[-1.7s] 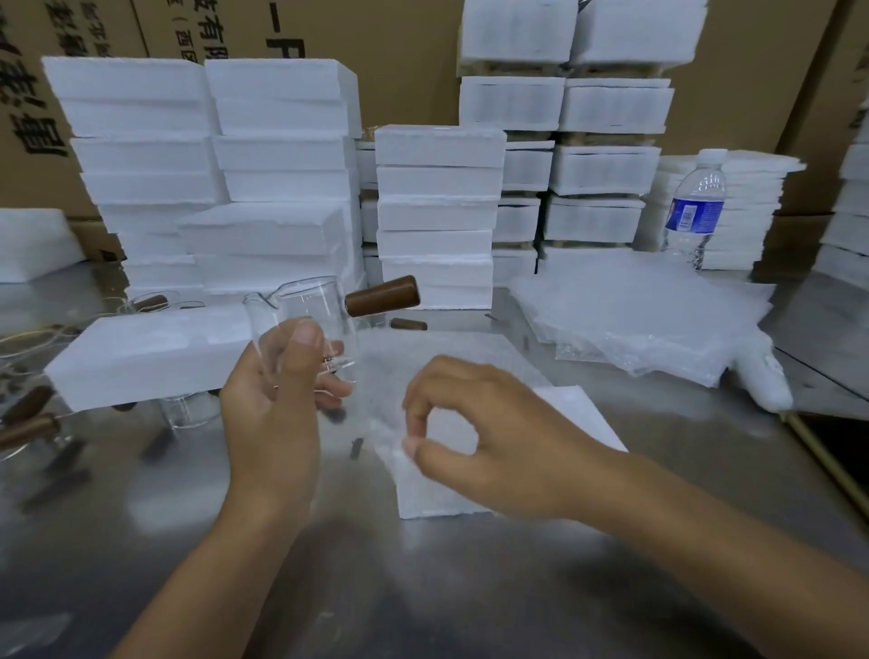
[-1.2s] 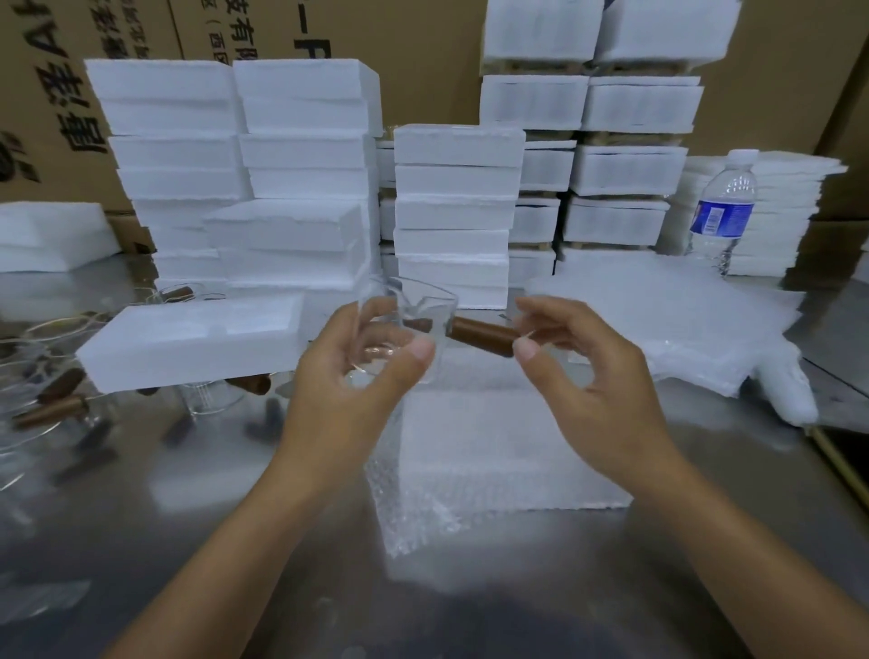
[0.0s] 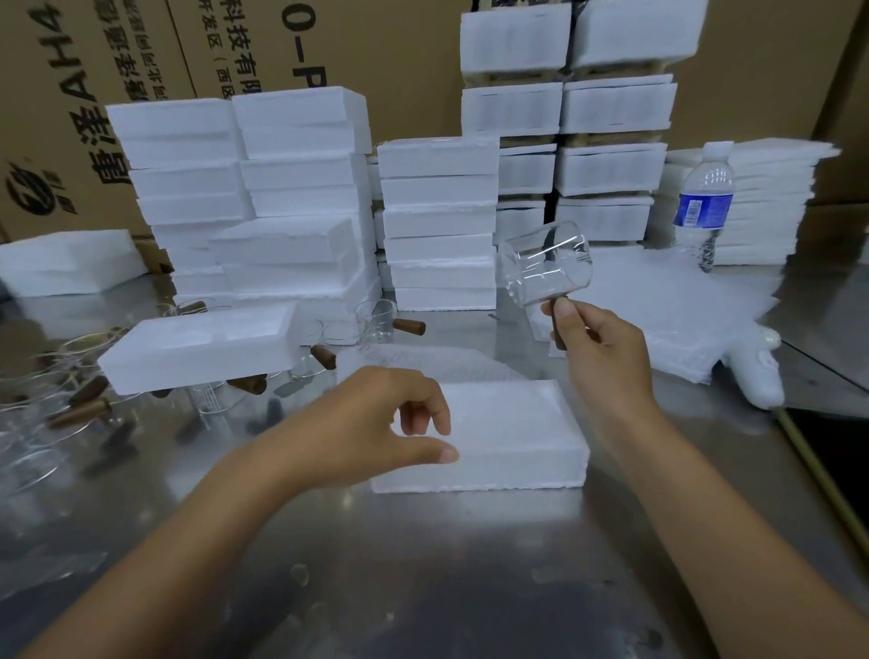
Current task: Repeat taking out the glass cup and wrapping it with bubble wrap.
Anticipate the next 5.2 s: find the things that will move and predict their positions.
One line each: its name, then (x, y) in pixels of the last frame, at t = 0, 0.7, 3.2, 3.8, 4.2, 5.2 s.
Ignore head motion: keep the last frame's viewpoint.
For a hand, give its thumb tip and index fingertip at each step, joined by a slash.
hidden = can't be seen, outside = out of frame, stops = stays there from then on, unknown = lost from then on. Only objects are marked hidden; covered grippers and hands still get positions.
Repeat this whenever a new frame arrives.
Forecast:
glass cup with wooden handle: (546, 266) (550, 239) hidden (491, 312) (437, 309) (430, 341)
bubble wrap sheet: (448, 394) (457, 375) (500, 319) (529, 355) (490, 333) (490, 296)
left hand: (462, 453)/(451, 432) (451, 351)/(446, 367) (682, 359)/(676, 347) (495, 257)/(479, 282) (403, 264)/(449, 278) (415, 308)/(438, 296)
right hand: (557, 297)/(541, 298) (555, 282)/(535, 278) unknown

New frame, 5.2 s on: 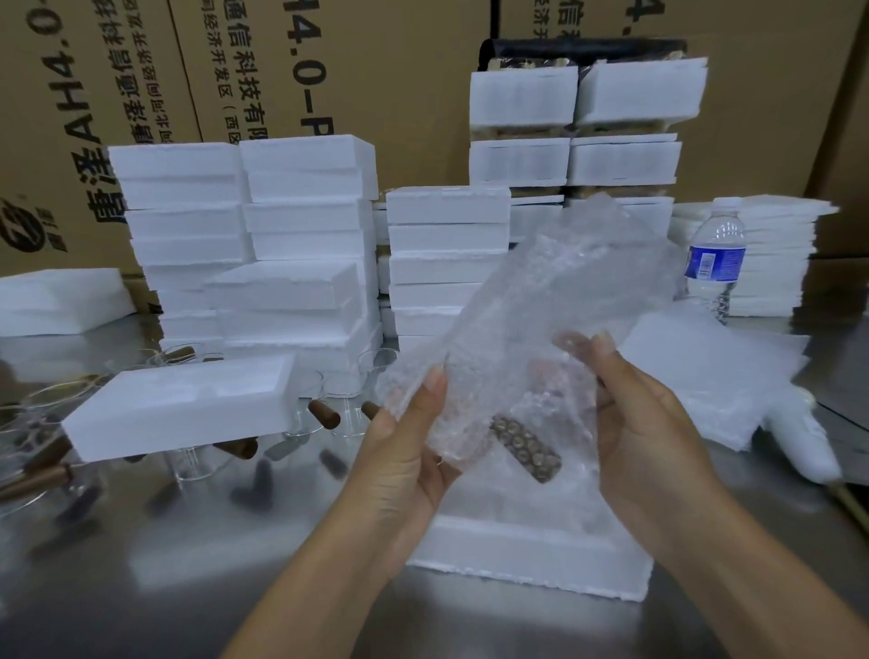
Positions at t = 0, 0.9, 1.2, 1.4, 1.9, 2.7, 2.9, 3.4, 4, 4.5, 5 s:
glass cup with wooden handle: (455, 408) (450, 384) (471, 397) (488, 413) (511, 425) (516, 438) (533, 451) (493, 432) (537, 463) (469, 416) (476, 444)
bubble wrap sheet: (530, 360) (490, 331) (509, 333) (519, 361) (523, 394) (522, 421) (546, 430) (496, 430) (541, 459) (480, 419) (483, 446)
left hand: (444, 372)/(459, 353) (477, 372)/(435, 333) (519, 428)/(469, 349) (535, 448)/(493, 397) (561, 473)/(508, 369) (547, 487)/(517, 371) (548, 498)/(547, 401) (542, 482)/(480, 386) (539, 508)/(534, 394) (502, 441)/(454, 372) (494, 438)/(469, 391)
right hand: (597, 342)/(544, 332) (540, 377)/(509, 399) (549, 363)/(532, 392) (543, 375)/(535, 375) (521, 394)/(514, 391) (520, 429)/(536, 421) (518, 446)/(528, 361) (508, 408)/(488, 404) (511, 451)/(506, 394) (540, 404)/(528, 418) (521, 425)/(518, 440)

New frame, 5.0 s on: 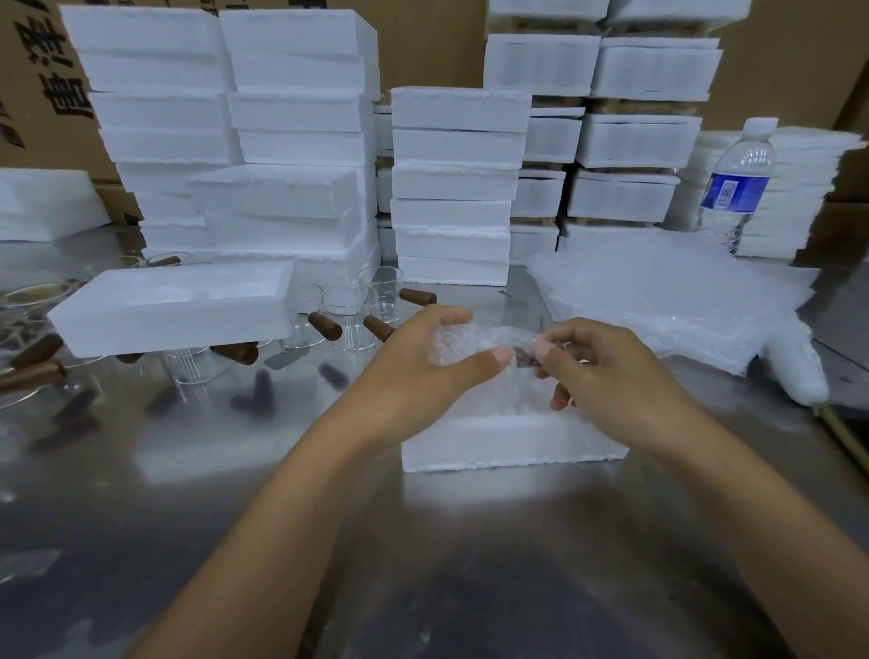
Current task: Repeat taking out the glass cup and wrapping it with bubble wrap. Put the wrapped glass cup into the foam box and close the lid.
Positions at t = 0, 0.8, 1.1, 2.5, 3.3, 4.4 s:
glass cup with wooden handle: (482, 359) (471, 373) (471, 373) hidden hidden hidden
bubble wrap sheet: (489, 360) (473, 370) (473, 370) hidden hidden hidden
white foam box lid: (174, 307) (174, 307) (178, 299) (534, 318) (523, 352) (514, 347)
left hand: (508, 345)/(480, 303) (323, 325)/(276, 265) (290, 343)/(282, 293) (390, 276)/(424, 265) (407, 307)/(418, 309) (407, 310)/(415, 342)
right hand: (532, 338)/(527, 353) (570, 330)/(569, 321) (571, 328)/(570, 321) (598, 288)/(590, 302) (582, 317)/(568, 329) (578, 337)/(548, 344)

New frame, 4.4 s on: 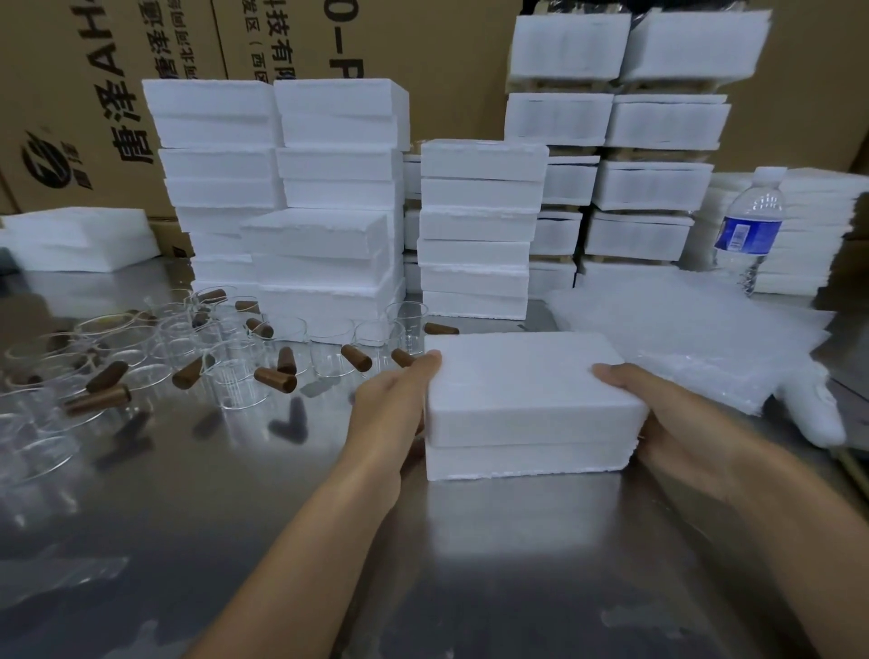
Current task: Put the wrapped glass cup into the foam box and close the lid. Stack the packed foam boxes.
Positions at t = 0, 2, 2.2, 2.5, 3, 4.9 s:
white foam box base: (530, 448) hidden (490, 126) stops
white foam box lid: (532, 387) hidden (493, 88) stops

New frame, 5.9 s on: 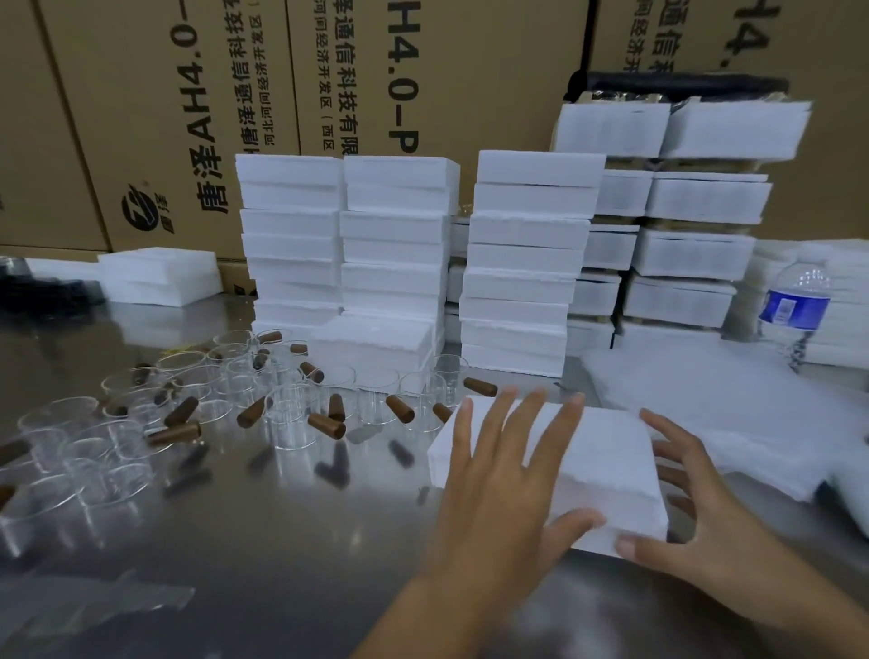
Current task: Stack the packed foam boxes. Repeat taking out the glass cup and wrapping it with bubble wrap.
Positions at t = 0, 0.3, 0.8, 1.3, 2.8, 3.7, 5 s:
white foam box base: (550, 505) (555, 512) (556, 494) (534, 494) (534, 494) (534, 501) (547, 507)
white foam box lid: (550, 448) (552, 452) (290, 344) (284, 386) (275, 382) stops
glass cup with wooden handle: (418, 399) (418, 399) (418, 399) (418, 399) (474, 370) (450, 391) (439, 384)
left hand: (592, 517)/(565, 403) (551, 531)/(550, 444) (285, 351)/(276, 365) (271, 361)/(273, 389) (472, 401)/(419, 344) (434, 398)/(460, 384) (417, 385)/(452, 374)
right hand: (613, 562)/(638, 411) (612, 560)/(642, 413) (606, 557)/(643, 414) (587, 503)/(628, 389) (523, 383)/(508, 407) (552, 480)/(542, 437) (711, 380)/(708, 390)

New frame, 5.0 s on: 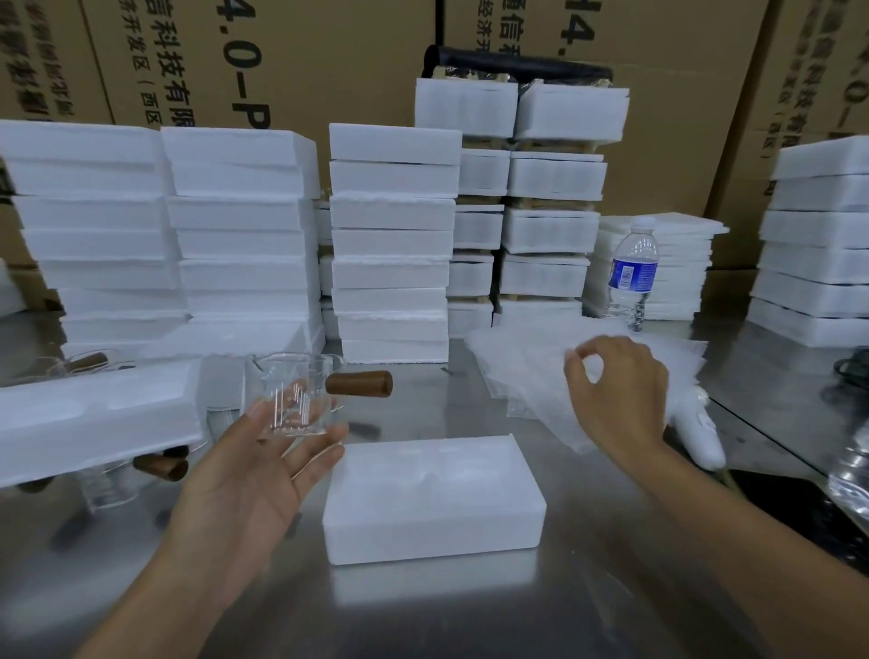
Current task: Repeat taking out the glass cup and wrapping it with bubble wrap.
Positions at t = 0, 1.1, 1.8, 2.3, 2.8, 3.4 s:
glass cup with wooden handle: (301, 391) (314, 398) (483, 329) (524, 310) (463, 353) (466, 392)
bubble wrap sheet: (584, 367) (412, 484) (412, 484) (465, 470) (451, 448) (468, 465)
left hand: (261, 401)/(310, 379) (310, 427)/(327, 362) (466, 538)/(441, 464) (447, 464)/(428, 478) (426, 398)/(428, 413) (483, 366)/(490, 383)
right hand: (573, 348)/(572, 357) (412, 454)/(415, 374) (511, 378)/(497, 391) (547, 366)/(528, 373) (514, 383)/(500, 373) (511, 401)/(501, 400)

